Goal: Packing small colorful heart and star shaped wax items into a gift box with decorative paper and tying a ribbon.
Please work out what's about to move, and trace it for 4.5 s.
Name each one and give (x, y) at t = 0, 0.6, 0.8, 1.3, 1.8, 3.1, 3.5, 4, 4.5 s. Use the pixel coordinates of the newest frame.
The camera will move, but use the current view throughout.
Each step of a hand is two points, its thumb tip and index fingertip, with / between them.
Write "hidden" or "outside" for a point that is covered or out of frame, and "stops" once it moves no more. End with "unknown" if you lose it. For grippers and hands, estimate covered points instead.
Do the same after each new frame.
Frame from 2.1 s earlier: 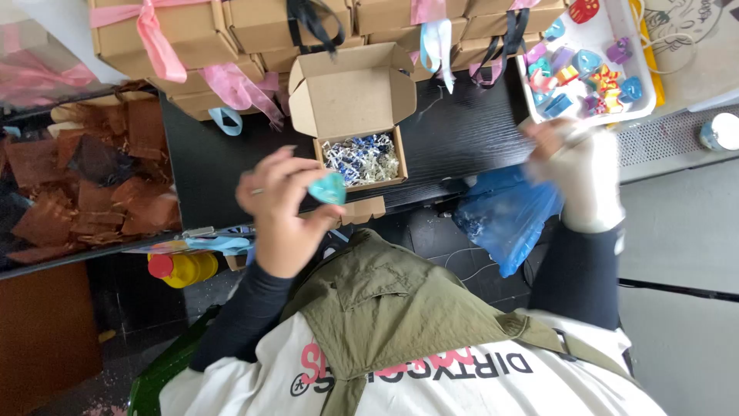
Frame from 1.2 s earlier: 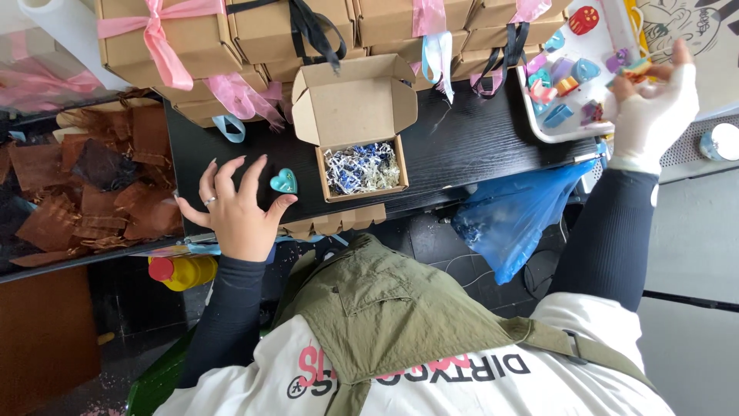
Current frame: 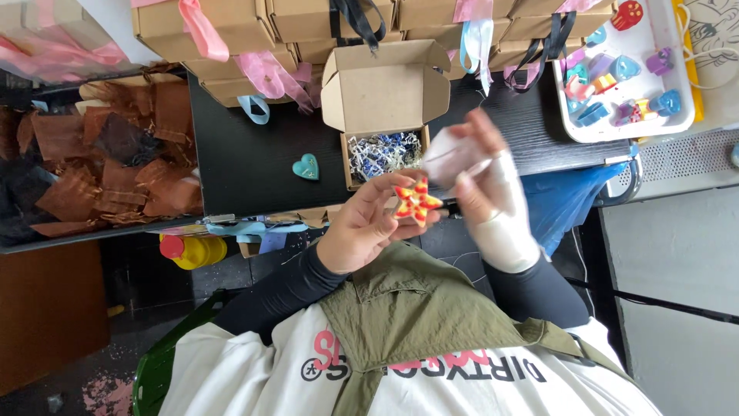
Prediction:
red and yellow wax star: (416, 202) (417, 229) (414, 219) (408, 211) (396, 200) (390, 209) (399, 209) (268, 179) (279, 165)
small white wiping cloth: (450, 156) (444, 207) (458, 195) (448, 203) (429, 202) (432, 209) (424, 234) (532, 198) (622, 93)
left hand: (392, 219)/(410, 182) (415, 250)/(417, 194) (417, 238)/(411, 191) (417, 234)/(407, 180) (412, 222)/(389, 174) (400, 225)/(389, 176) (400, 228)/(400, 183) (290, 191)/(253, 163) (295, 180)/(265, 150)
right hand: (464, 175)/(489, 110) (430, 219)/(432, 197) (425, 209)/(446, 197) (424, 211)/(437, 193) (410, 223)/(424, 190) (450, 201)/(440, 175) (442, 218)/(421, 175) (536, 179)/(515, 172) (617, 100)/(617, 56)

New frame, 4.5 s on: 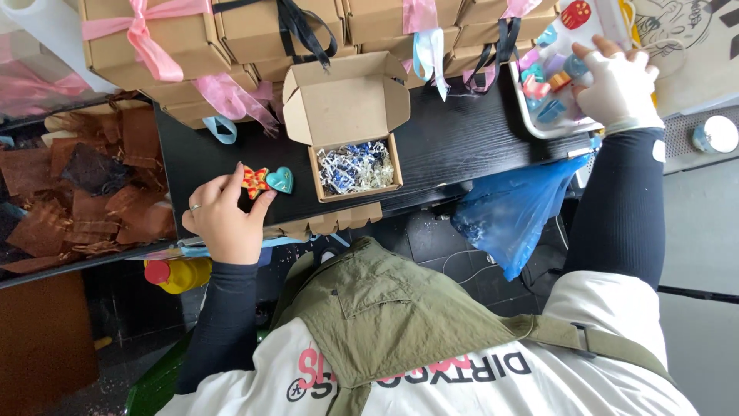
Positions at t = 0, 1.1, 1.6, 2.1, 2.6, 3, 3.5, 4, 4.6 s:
red crescent wax piece: (559, 81) hidden (559, 81) (562, 86) (455, 163) (391, 221) (366, 211) (364, 213) (377, 220)
small white wiping cloth: (583, 83) hidden hidden hidden (459, 192) (407, 237) (409, 182) (372, 224) (394, 230)
left hand: (273, 195)/(240, 168) (277, 194)/(242, 165) (276, 193)/(240, 164) (273, 193)/(236, 164) (370, 217)/(368, 187) (394, 240)/(391, 187) (379, 226)/(364, 187) (374, 226)/(363, 195) (386, 229)/(369, 201)
right hand: (580, 90)/(575, 48) (538, 75)/(548, 75) (567, 75)/(565, 74) (563, 82)/(564, 86) (486, 157)/(458, 151) (408, 203)/(387, 208) (414, 191)/(418, 160) (390, 226)/(376, 212) (413, 207)/(397, 175)

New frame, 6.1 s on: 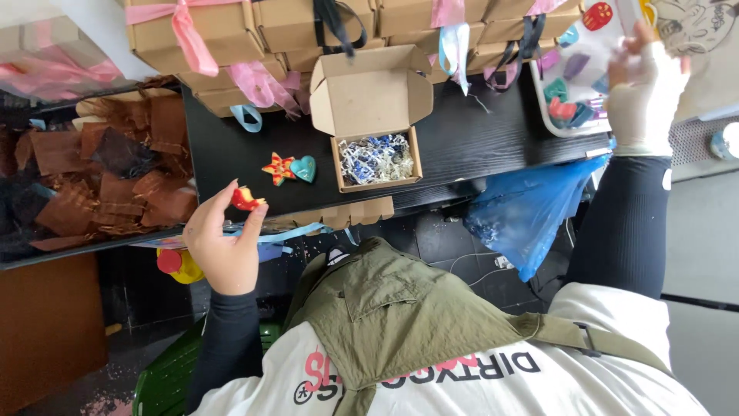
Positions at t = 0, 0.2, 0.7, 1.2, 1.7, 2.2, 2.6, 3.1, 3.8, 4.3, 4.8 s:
red crescent wax piece: (246, 200) (240, 201) (266, 185) (254, 185) stops
small white wiping cloth: (621, 67) (616, 62) (606, 63) stops
black organza pouch: (120, 156) (120, 156) (120, 156) (97, 169) (109, 166) outside hidden hidden hidden (114, 147) hidden
black organza pouch: hidden hidden hidden hidden hidden hidden (29, 203) (11, 173) (44, 163) (64, 157) (64, 157)
left hand: (263, 204)/(236, 184) (254, 206)/(226, 189) (278, 198)/(250, 174) (129, 193)/(113, 170) (139, 171)/(131, 172) outside (61, 213)/outside outside/(9, 196) (21, 192)/outside (128, 170)/(131, 157) (33, 157)/(12, 139)
right hand: (622, 61)/(638, 29) (581, 92)/(604, 56) (452, 132)/(453, 124) (444, 134)/(446, 129) (454, 131)/(454, 124) (454, 129)/(455, 124) (450, 129)/(451, 124) (450, 129)/(452, 123) (446, 131)/(446, 126) stops

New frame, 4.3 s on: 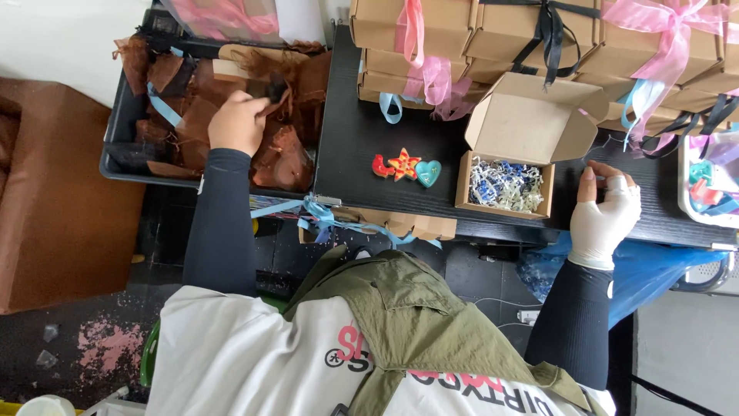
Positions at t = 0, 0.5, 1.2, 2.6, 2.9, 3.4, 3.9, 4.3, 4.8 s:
red and yellow wax star: (404, 165) (404, 165) (404, 165) (404, 165) (404, 165) (404, 165) (391, 160) (425, 170) (467, 229)
brown organza pouch: hidden (208, 61) (253, 93) (514, 287) (492, 271) (465, 244) (382, 212) (396, 209) (454, 229)
left hand: (261, 113)/(266, 103) (197, 76)/(183, 53) (208, 78)/(240, 91) (478, 224)/(477, 218) (500, 310)/(513, 259) (464, 264)/(461, 242) (388, 225)/(378, 208) (396, 221)/(390, 200) (447, 241)/(449, 217)
right hand: (589, 175)/(589, 170) (588, 173)/(588, 168) (614, 187)/(608, 193) (528, 292)/(529, 279) (507, 274)/(502, 265) (491, 261)/(481, 238) (406, 177)/(395, 143) (434, 192)/(433, 152) (488, 252)/(490, 209)

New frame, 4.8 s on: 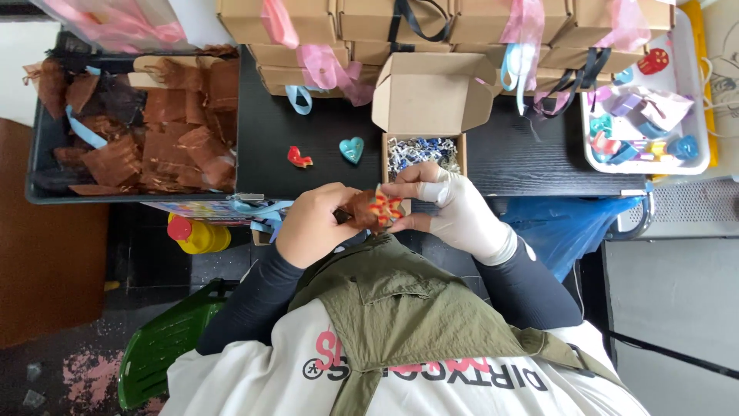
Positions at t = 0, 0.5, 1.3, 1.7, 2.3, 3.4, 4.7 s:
red and yellow wax star: (385, 208) (413, 203) (420, 198) (419, 205) (421, 199) (421, 225) (456, 167)
brown organza pouch: (367, 210) (422, 203) (449, 202) (445, 206) (448, 201) (445, 212) (469, 162)
left hand: (363, 223)/(361, 199) (404, 224)/(397, 197) (435, 227)/(424, 193) (430, 232)/(425, 202) (429, 228)/(425, 189) (403, 190)/(414, 188) (423, 206)/(401, 157)
right hand: (394, 227)/(385, 185) (422, 230)/(425, 192) (412, 233)/(427, 215) (422, 226)/(431, 206) (425, 229)/(439, 207) (432, 226)/(442, 215) (446, 170)/(457, 139)

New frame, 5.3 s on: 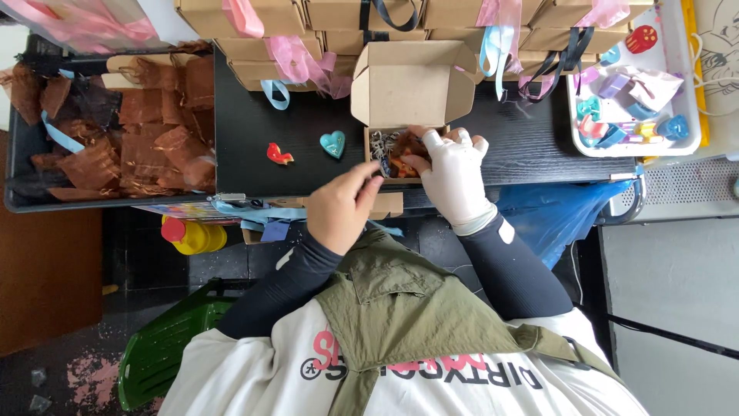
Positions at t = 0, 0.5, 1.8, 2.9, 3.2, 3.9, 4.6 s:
teal wax heart: (333, 143) (335, 141) (401, 227) (477, 202) (442, 220) (448, 202) (441, 245)
red and yellow wax star: (403, 164) (426, 157) stops
brown organza pouch: (406, 155) (426, 150) stops
black organza pouch: (383, 168) hidden (376, 196) (395, 172) (404, 183) (391, 162) (394, 229)
left hand: (379, 178)/(377, 165) (343, 160)/(322, 122) (362, 170)/(375, 155) (395, 181)/(397, 161) (387, 170)/(387, 171) (376, 170)/(380, 167) (366, 155)/(395, 174)
right hand: (406, 157)/(416, 133) (415, 190)/(420, 164) (394, 260)/(387, 214) (458, 234)/(455, 184) (432, 254)/(425, 208) (428, 233)/(431, 187) (442, 273)/(419, 228)

